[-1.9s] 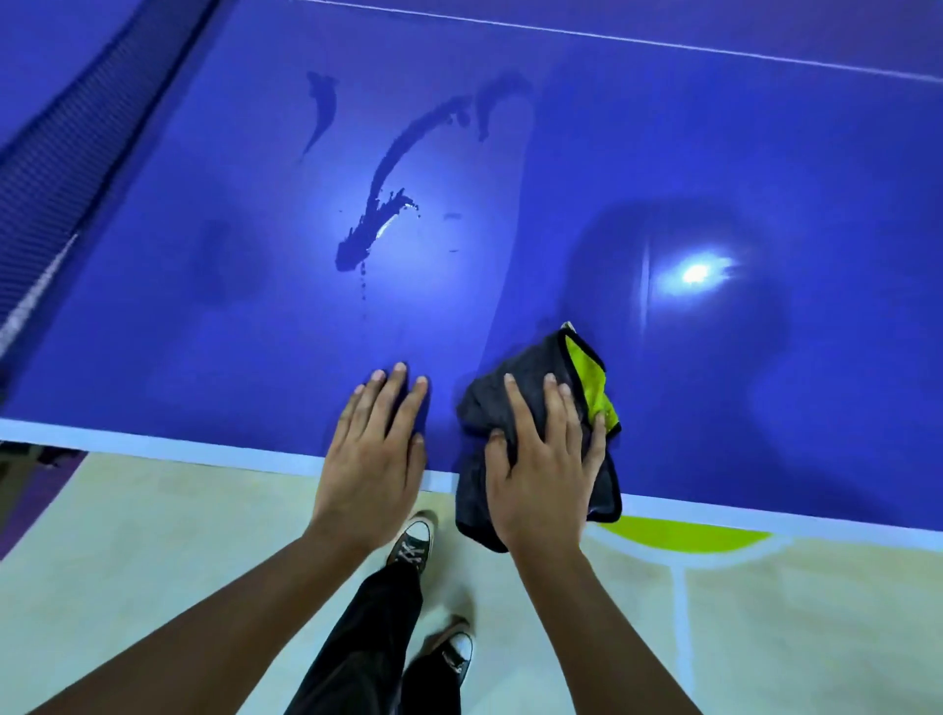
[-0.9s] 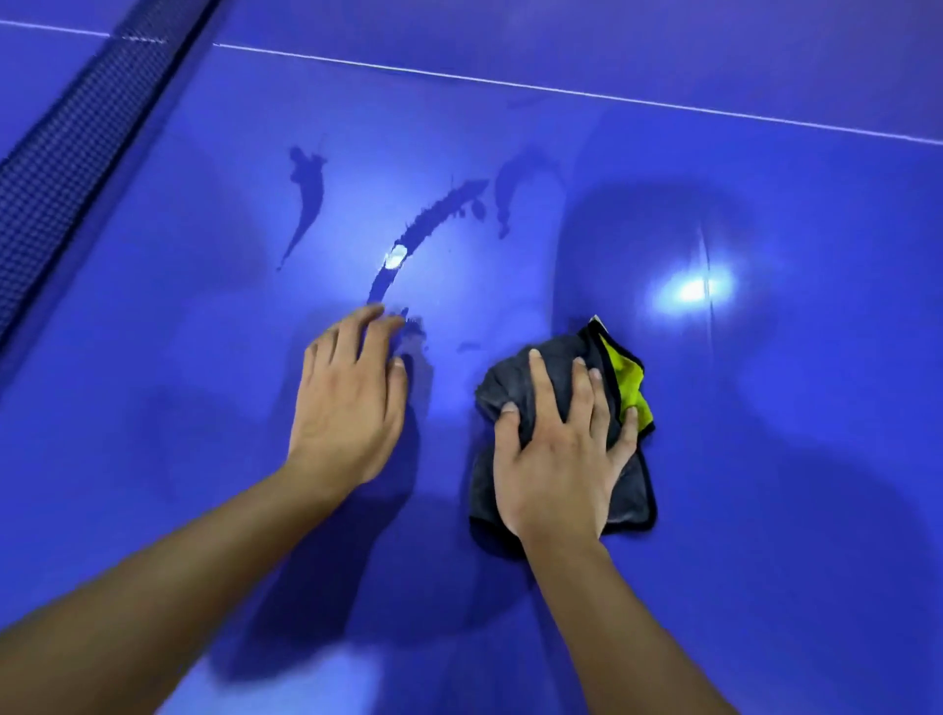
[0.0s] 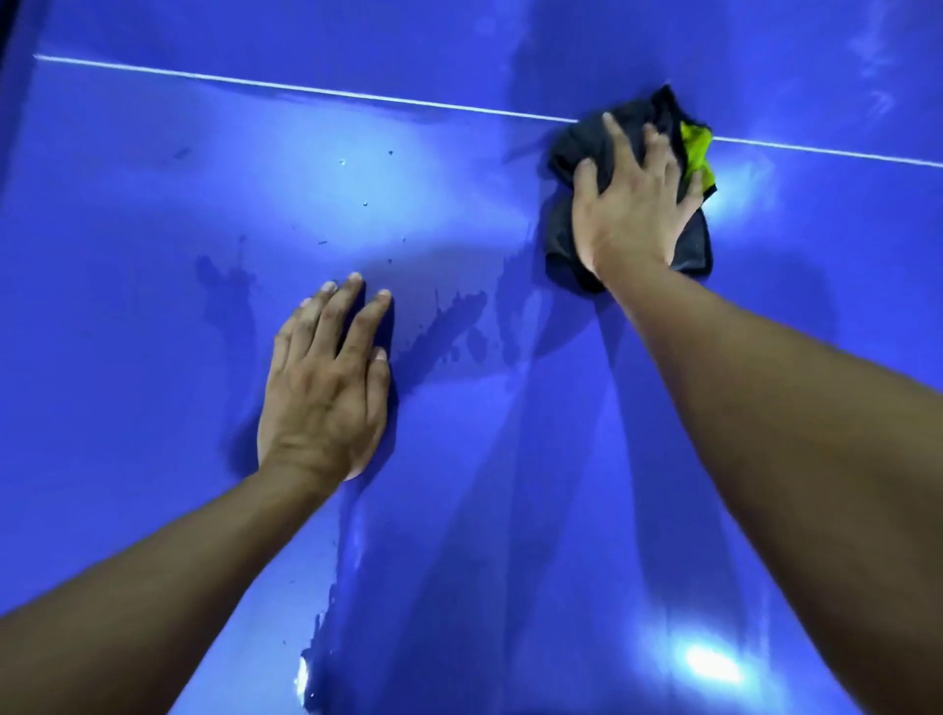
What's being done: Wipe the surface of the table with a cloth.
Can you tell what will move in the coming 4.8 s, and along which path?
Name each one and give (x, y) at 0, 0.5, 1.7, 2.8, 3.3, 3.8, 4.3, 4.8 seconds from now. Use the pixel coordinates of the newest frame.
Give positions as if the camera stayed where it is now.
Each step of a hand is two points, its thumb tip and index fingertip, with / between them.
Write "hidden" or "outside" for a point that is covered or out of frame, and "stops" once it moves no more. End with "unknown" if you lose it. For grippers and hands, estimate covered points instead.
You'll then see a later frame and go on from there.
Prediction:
dark gray and yellow-green cloth: (631, 192) (560, 214) outside (524, 528) outside outside outside (326, 642)
left hand: (372, 349)/(372, 296) (370, 353)/(372, 302) outside outside outside outside outside (77, 607)/(96, 524)
right hand: (591, 165)/(618, 121) (514, 206)/(514, 155) outside (483, 531)/(500, 461) outside/(472, 708) outside outside (266, 630)/(282, 543)

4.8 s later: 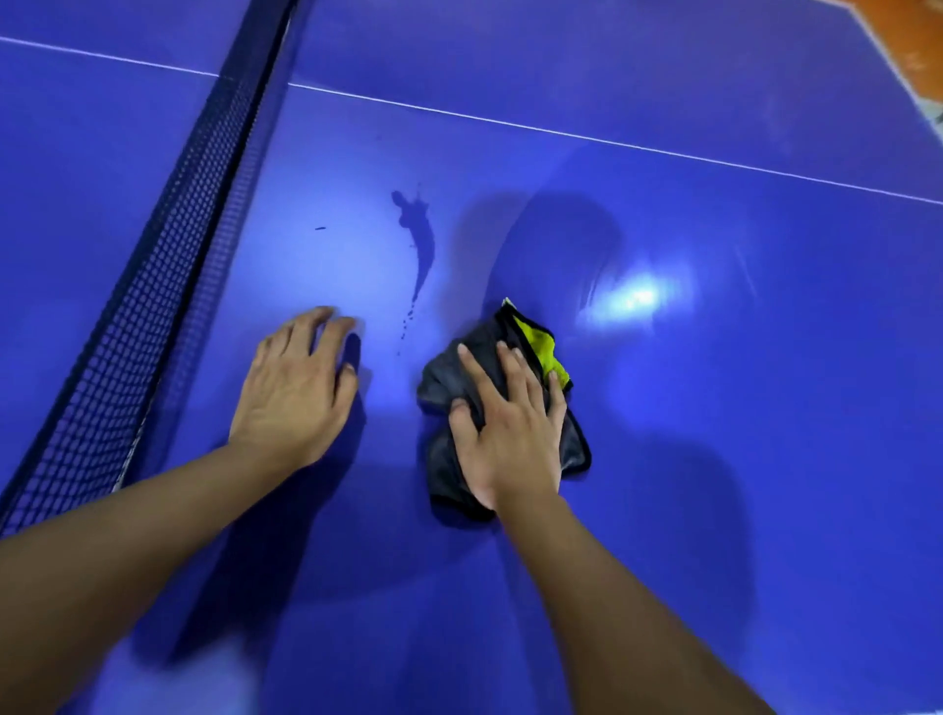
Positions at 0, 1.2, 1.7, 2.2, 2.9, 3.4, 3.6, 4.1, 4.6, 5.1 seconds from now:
dark gray and yellow-green cloth: (502, 413) (456, 159) (404, 328) (308, 653) (226, 535) (277, 412) (302, 366) (404, 207) (381, 129) (328, 117)
left hand: (344, 369)/(341, 332) (345, 265)/(338, 228) (286, 328)/(282, 298) outside outside outside/(214, 662) (237, 596)/(246, 536) (240, 300)/(231, 275) (239, 291)/(225, 267) (236, 292)/(226, 267)
right hand: (463, 400)/(469, 347) (423, 160)/(415, 132) (362, 337)/(347, 293) (247, 684)/(229, 605) (157, 567)/(156, 493) (220, 425)/(205, 373) (250, 376)/(235, 328) (368, 201)/(363, 165) (344, 120)/(342, 92) (290, 113)/(286, 87)

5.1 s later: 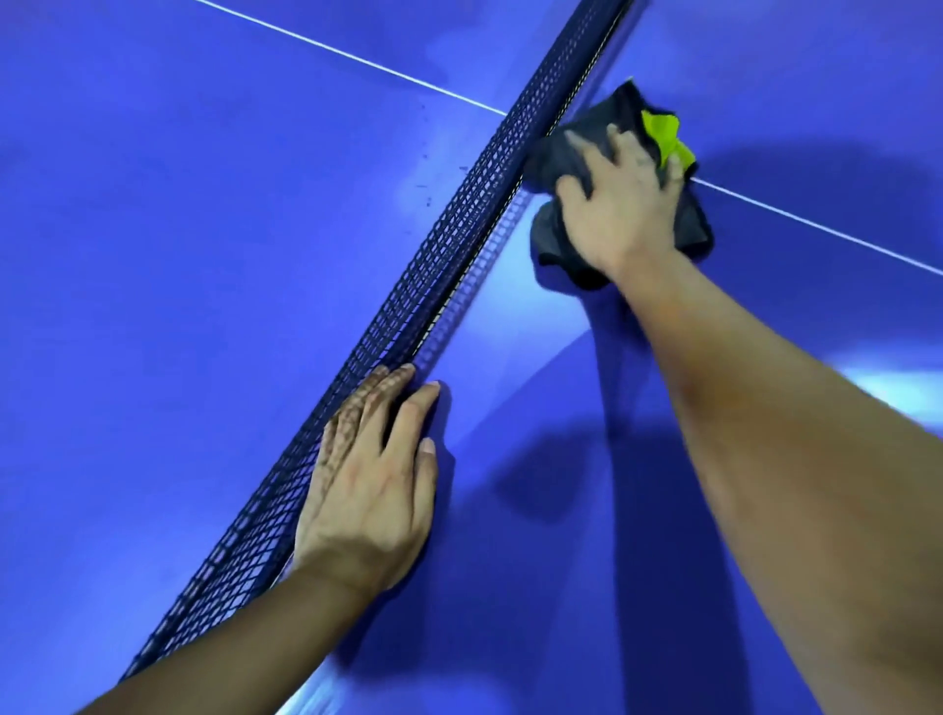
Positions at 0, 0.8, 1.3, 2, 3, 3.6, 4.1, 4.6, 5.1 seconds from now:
dark gray and yellow-green cloth: (617, 189) (496, 530) (695, 520) outside outside (646, 224) (648, 284) outside outside
left hand: (424, 439)/(426, 386) (362, 505)/(375, 443) (498, 576)/(514, 509) outside (850, 642)/(819, 552) (455, 486)/(448, 414) (458, 486)/(446, 415) outside/(777, 637) outside
right hand: (572, 178)/(578, 137) (444, 516)/(459, 438) (653, 478)/(696, 417) outside outside (603, 209)/(627, 161) (603, 272)/(626, 218) outside outside

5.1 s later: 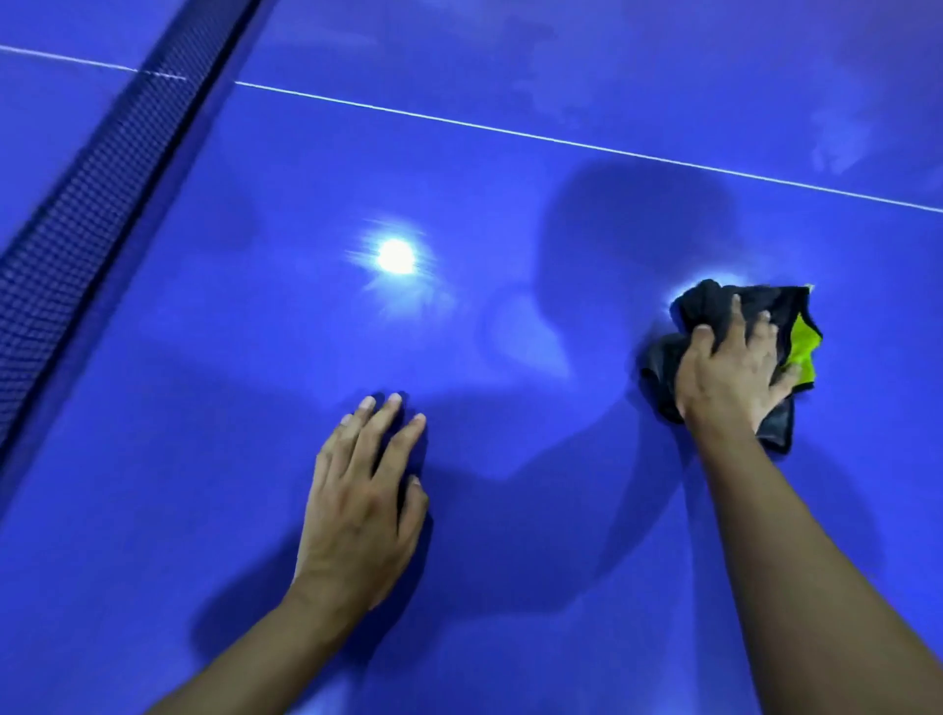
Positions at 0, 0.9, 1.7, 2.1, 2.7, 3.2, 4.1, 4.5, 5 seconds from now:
dark gray and yellow-green cloth: (729, 361) (175, 318) (766, 495) (598, 491) (86, 495) (434, 600) (474, 705) outside outside
left hand: (408, 476)/(413, 423) (156, 596)/(163, 515) (164, 587)/(172, 509) (157, 608)/(163, 520) outside outside outside outside outside
right hand: (710, 330)/(741, 303) (122, 333)/(135, 279) (737, 475)/(772, 435) (567, 465)/(611, 427) (10, 516)/(18, 445) (385, 611)/(407, 529) (428, 703)/(468, 613) outside outside

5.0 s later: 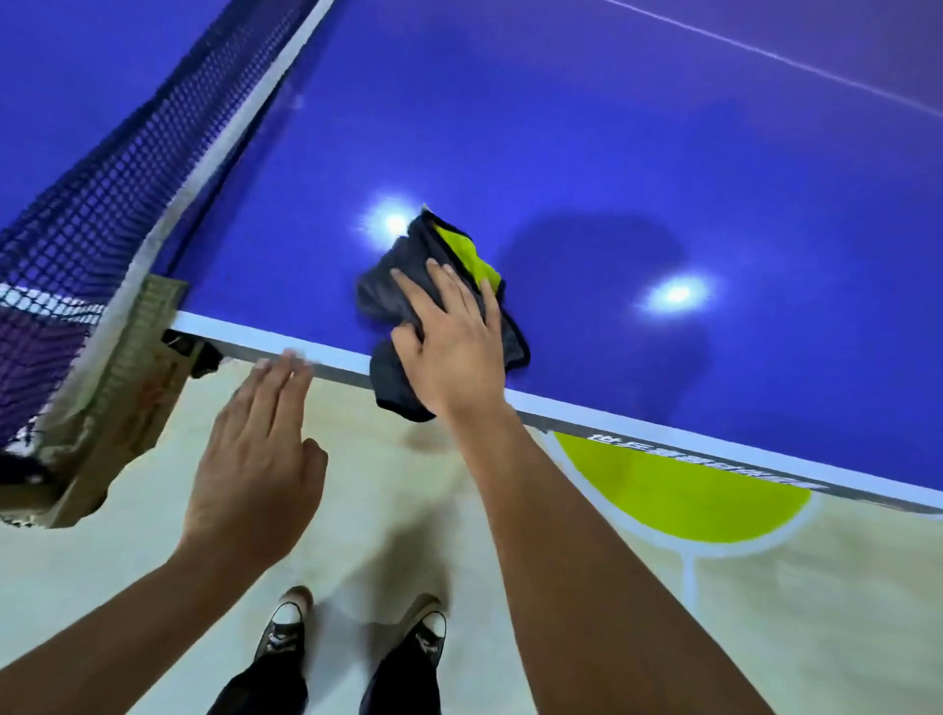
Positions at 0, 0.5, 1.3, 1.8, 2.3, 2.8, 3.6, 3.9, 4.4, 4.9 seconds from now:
dark gray and yellow-green cloth: (442, 314) (793, 442) (748, 323) (616, 435) (279, 373) outside (66, 227) (78, 229) (154, 136) outside
left hand: (300, 442)/(295, 371) (575, 404)/(581, 358) (573, 352)/(566, 319) (484, 429)/(476, 394) outside outside outside outside outside/(6, 110) outside
right hand: (412, 323)/(405, 277) (777, 433)/(779, 389) (715, 320)/(713, 281) (585, 424)/(588, 389) (251, 335)/(267, 259) outside (12, 210)/(67, 176) (28, 216)/(86, 172) (122, 119)/(171, 84) outside

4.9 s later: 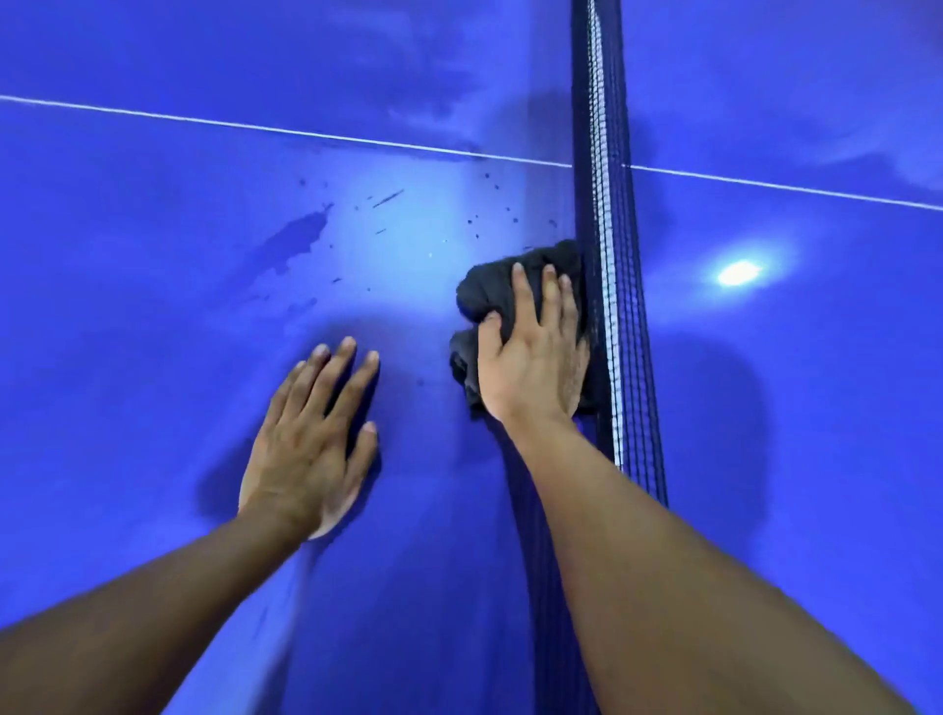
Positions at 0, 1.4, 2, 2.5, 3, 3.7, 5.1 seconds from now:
dark gray and yellow-green cloth: (528, 330) (510, 533) outside outside (429, 486) (483, 182) outside
left hand: (366, 422)/(363, 358) (359, 422)/(360, 368) outside/(239, 689) outside/(235, 707) (335, 415)/(343, 358) (336, 415)/(347, 354) outside
right hand: (499, 314)/(527, 266) (467, 521)/(506, 457) outside outside/(375, 713) (394, 478)/(420, 410) (453, 176)/(464, 135) outside

